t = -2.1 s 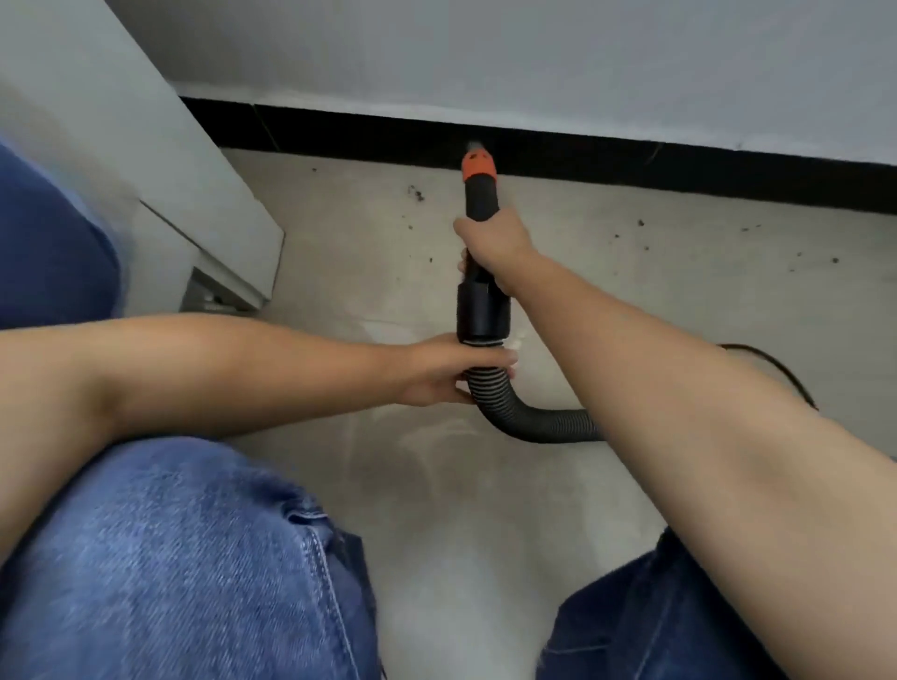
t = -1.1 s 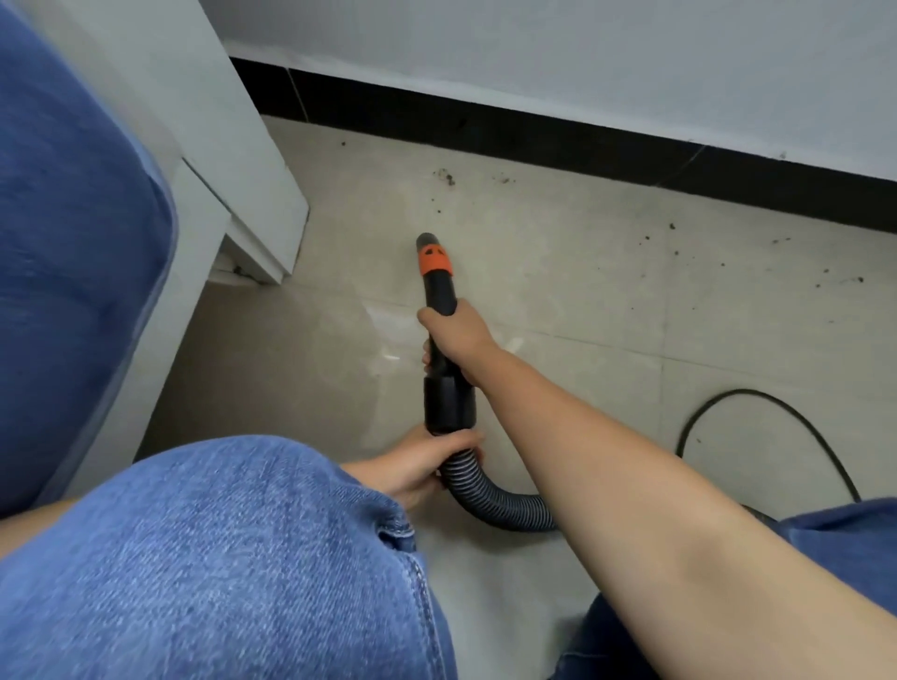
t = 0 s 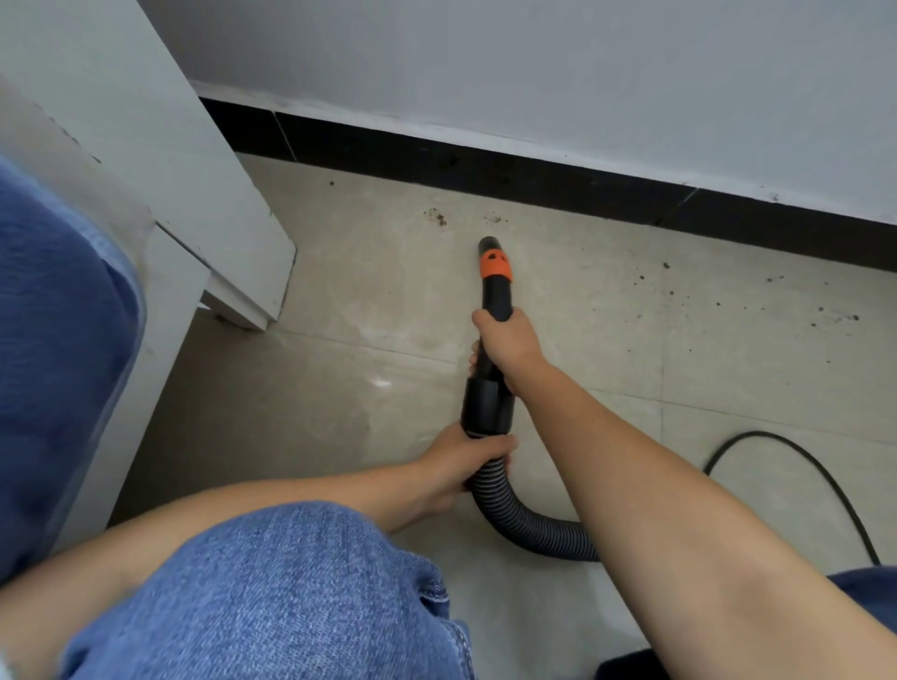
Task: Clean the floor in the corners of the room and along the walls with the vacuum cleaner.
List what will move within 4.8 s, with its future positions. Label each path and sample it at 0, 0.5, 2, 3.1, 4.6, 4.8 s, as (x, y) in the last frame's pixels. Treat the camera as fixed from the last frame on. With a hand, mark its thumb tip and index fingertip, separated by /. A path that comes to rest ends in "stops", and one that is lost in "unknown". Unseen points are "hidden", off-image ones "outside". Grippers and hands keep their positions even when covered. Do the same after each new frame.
vacuum hose with black and orange nozzle: (488, 398) (485, 352) (408, 314) (504, 454) (699, 482) (704, 470)
left hand: (514, 443)/(508, 439) (509, 393)/(503, 388) (447, 338)/(442, 343) (528, 513)/(520, 505) (748, 551)/(709, 527) (742, 529)/(714, 508)
right hand: (475, 318)/(484, 319) (471, 280)/(480, 282) (360, 251)/(369, 252) (505, 365)/(511, 366) (683, 391)/(683, 393) (695, 379)/(693, 383)

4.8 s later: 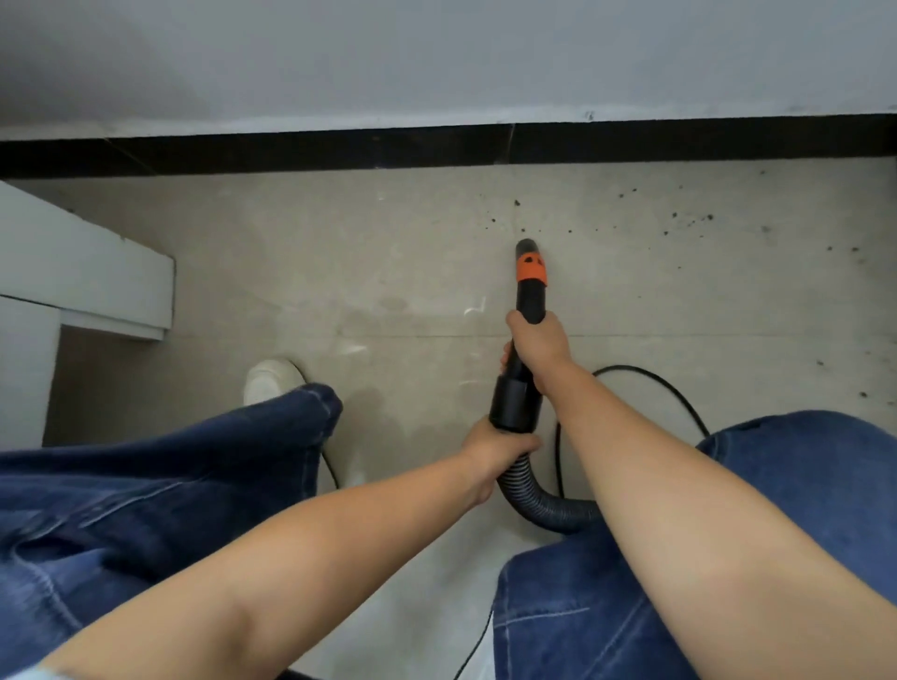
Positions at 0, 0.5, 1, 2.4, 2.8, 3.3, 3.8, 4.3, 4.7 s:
vacuum hose with black and orange nozzle: (517, 397) (495, 394) (506, 341) (488, 304) (454, 321) (519, 380) (489, 369) (588, 391) (585, 374)
left hand: (541, 441)/(527, 426) (526, 427)/(507, 410) (522, 380)/(507, 365) (506, 338)/(494, 330) (491, 345)/(475, 342) (556, 410)/(540, 399) (530, 396)/(518, 392) (612, 440)/(596, 421) (611, 418)/(595, 402)
right hand: (507, 318)/(514, 320) (473, 317)/(482, 319) (494, 271)/(502, 274) (466, 237)/(474, 239) (410, 261)/(416, 260) (486, 309)/(494, 306) (446, 303)/(452, 299) (582, 314)/(589, 317) (586, 297)/(590, 301)

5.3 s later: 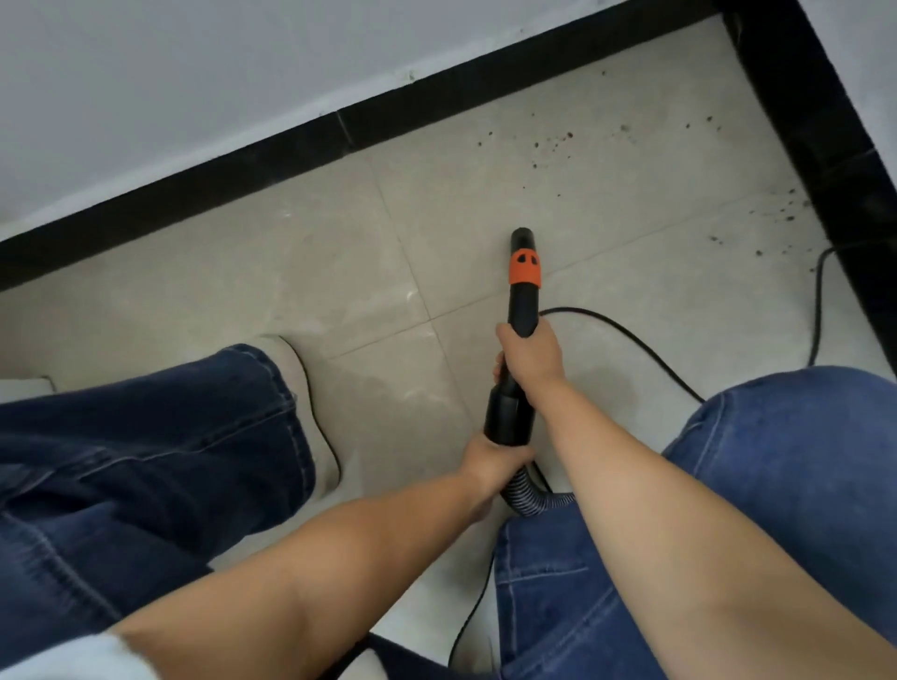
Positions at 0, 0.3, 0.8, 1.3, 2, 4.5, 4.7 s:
vacuum hose with black and orange nozzle: (510, 409) (531, 410) (552, 358) (550, 330) (548, 306) (546, 286) (564, 273)
left hand: (537, 452)/(524, 433) (553, 451)/(541, 431) (570, 402)/(553, 385) (579, 365)/(562, 348) (570, 342)/(557, 328) (560, 330)/(551, 318) (565, 316)/(560, 299)
right hand: (501, 334)/(508, 333) (526, 330)/(531, 332) (547, 281)/(555, 282) (529, 249)/(537, 251) (538, 224)/(546, 225) (558, 208)/(567, 214) (590, 202)/(597, 209)

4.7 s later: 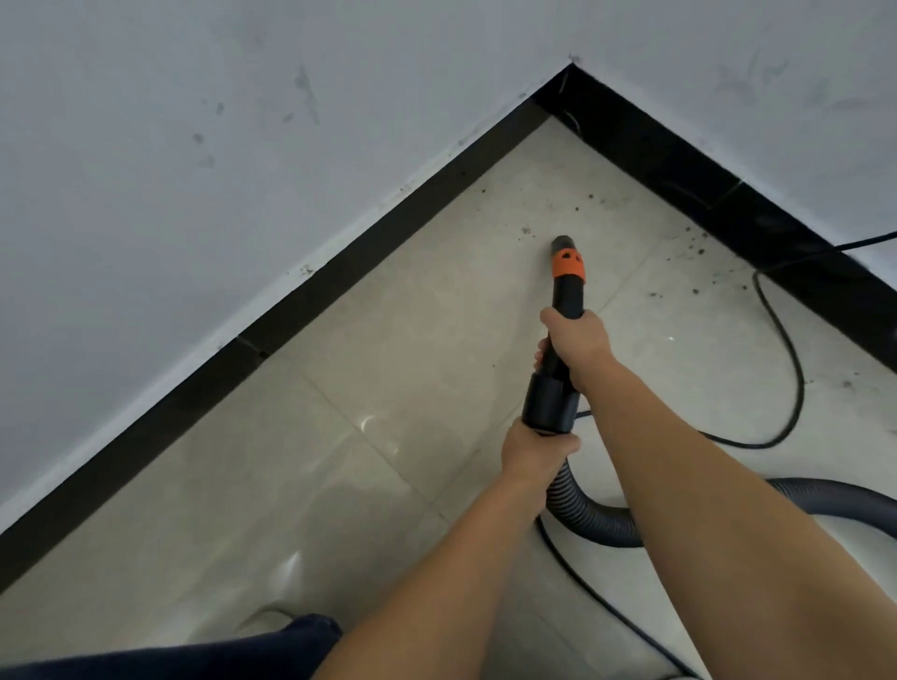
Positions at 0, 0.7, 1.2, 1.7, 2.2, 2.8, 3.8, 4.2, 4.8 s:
vacuum hose with black and orange nozzle: (552, 397) (492, 358) (478, 351) (483, 335) (487, 327) (552, 320) (575, 284) (540, 249) (536, 255)
left hand: (578, 443)/(560, 424) (516, 393)/(503, 383) (500, 383)/(486, 371) (498, 376)/(489, 358) (498, 365)/(485, 352) (554, 359)/(539, 343) (583, 325)/(579, 317) (558, 288)/(552, 282) (555, 293)/(544, 291)
right hand: (542, 319)/(551, 321) (473, 275)/(484, 276) (464, 267)/(474, 271) (483, 258)/(491, 263) (496, 250)/(504, 257) (575, 252)/(580, 261) (598, 222)/(600, 233) (544, 184)/(546, 193) (533, 187)/(537, 196)

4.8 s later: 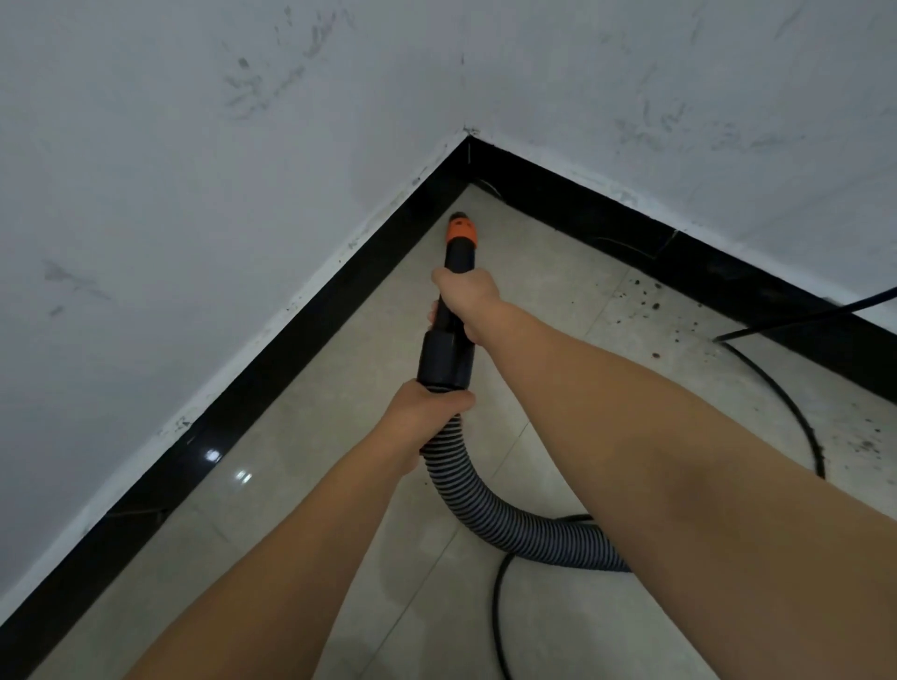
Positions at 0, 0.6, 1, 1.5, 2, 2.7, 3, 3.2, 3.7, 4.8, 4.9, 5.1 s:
vacuum hose with black and orange nozzle: (447, 355) (454, 404) (535, 408) (512, 444) (476, 514) (602, 473) (593, 437) (618, 441) (579, 446) (621, 587) (687, 614) outside
left hand: (472, 399)/(462, 396) (469, 462)/(460, 457) (538, 469)/(529, 456) (523, 510)/(511, 503) (461, 588)/(459, 565) (591, 541)/(584, 517) (585, 498)/(576, 479) (606, 500)/(596, 483) (577, 505)/(567, 486) (594, 655)/(597, 597) outside/(657, 626) outside
right hand: (435, 279)/(441, 287) (470, 319)/(478, 327) (572, 333)/(575, 343) (534, 355)/(543, 366) (534, 434)/(543, 440) (656, 401)/(656, 412) (632, 361)/(637, 371) (659, 368)/(661, 380) (604, 362)/(612, 371) (705, 502)/(708, 517) (789, 535)/(789, 554) outside

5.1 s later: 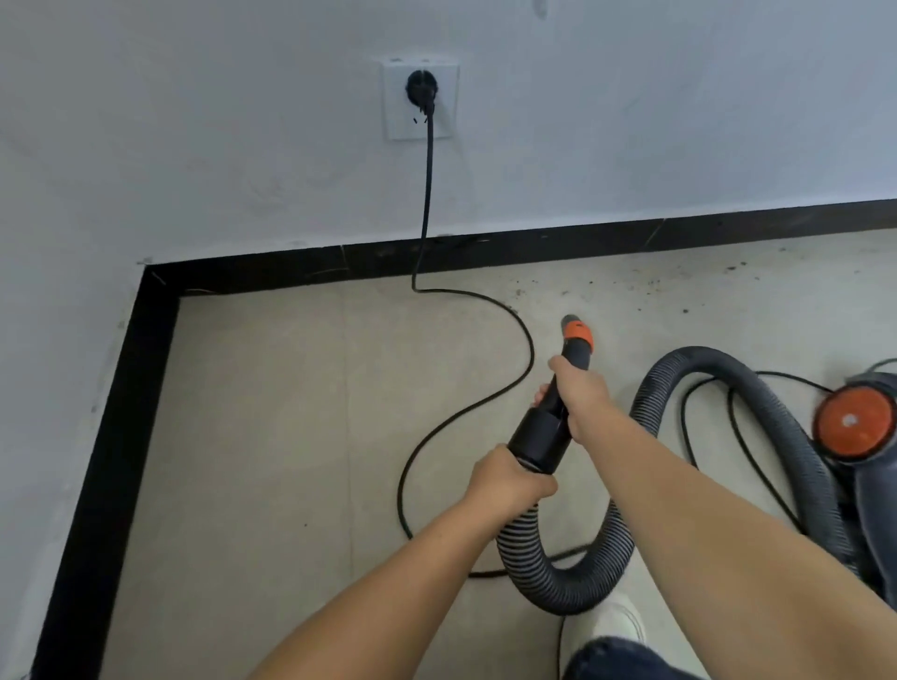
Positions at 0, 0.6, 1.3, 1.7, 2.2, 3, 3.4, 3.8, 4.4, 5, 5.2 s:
vacuum hose with black and orange nozzle: (541, 435) (547, 436) (531, 410) (521, 407) (496, 453) (500, 399) (498, 384) (496, 374) (519, 366) (546, 372) (523, 346)
left hand: (554, 484)/(537, 464) (572, 474)/(546, 461) (565, 442)/(545, 436) (549, 436)/(532, 429) (533, 479)/(518, 475) (518, 436)/(511, 426) (512, 410)/(493, 395) (508, 400)/(491, 388) (526, 397)/(515, 385) (556, 404)/(546, 390) (539, 380)/(526, 371)
right hand: (546, 366)/(552, 375) (534, 368)/(541, 376) (507, 346)/(513, 348) (497, 340)/(503, 340) (460, 378)/(467, 379) (494, 333)/(500, 338) (500, 322)/(506, 325) (502, 311)/(507, 317) (544, 313)/(546, 322) (571, 320)/(570, 330) (551, 284)/(544, 311)

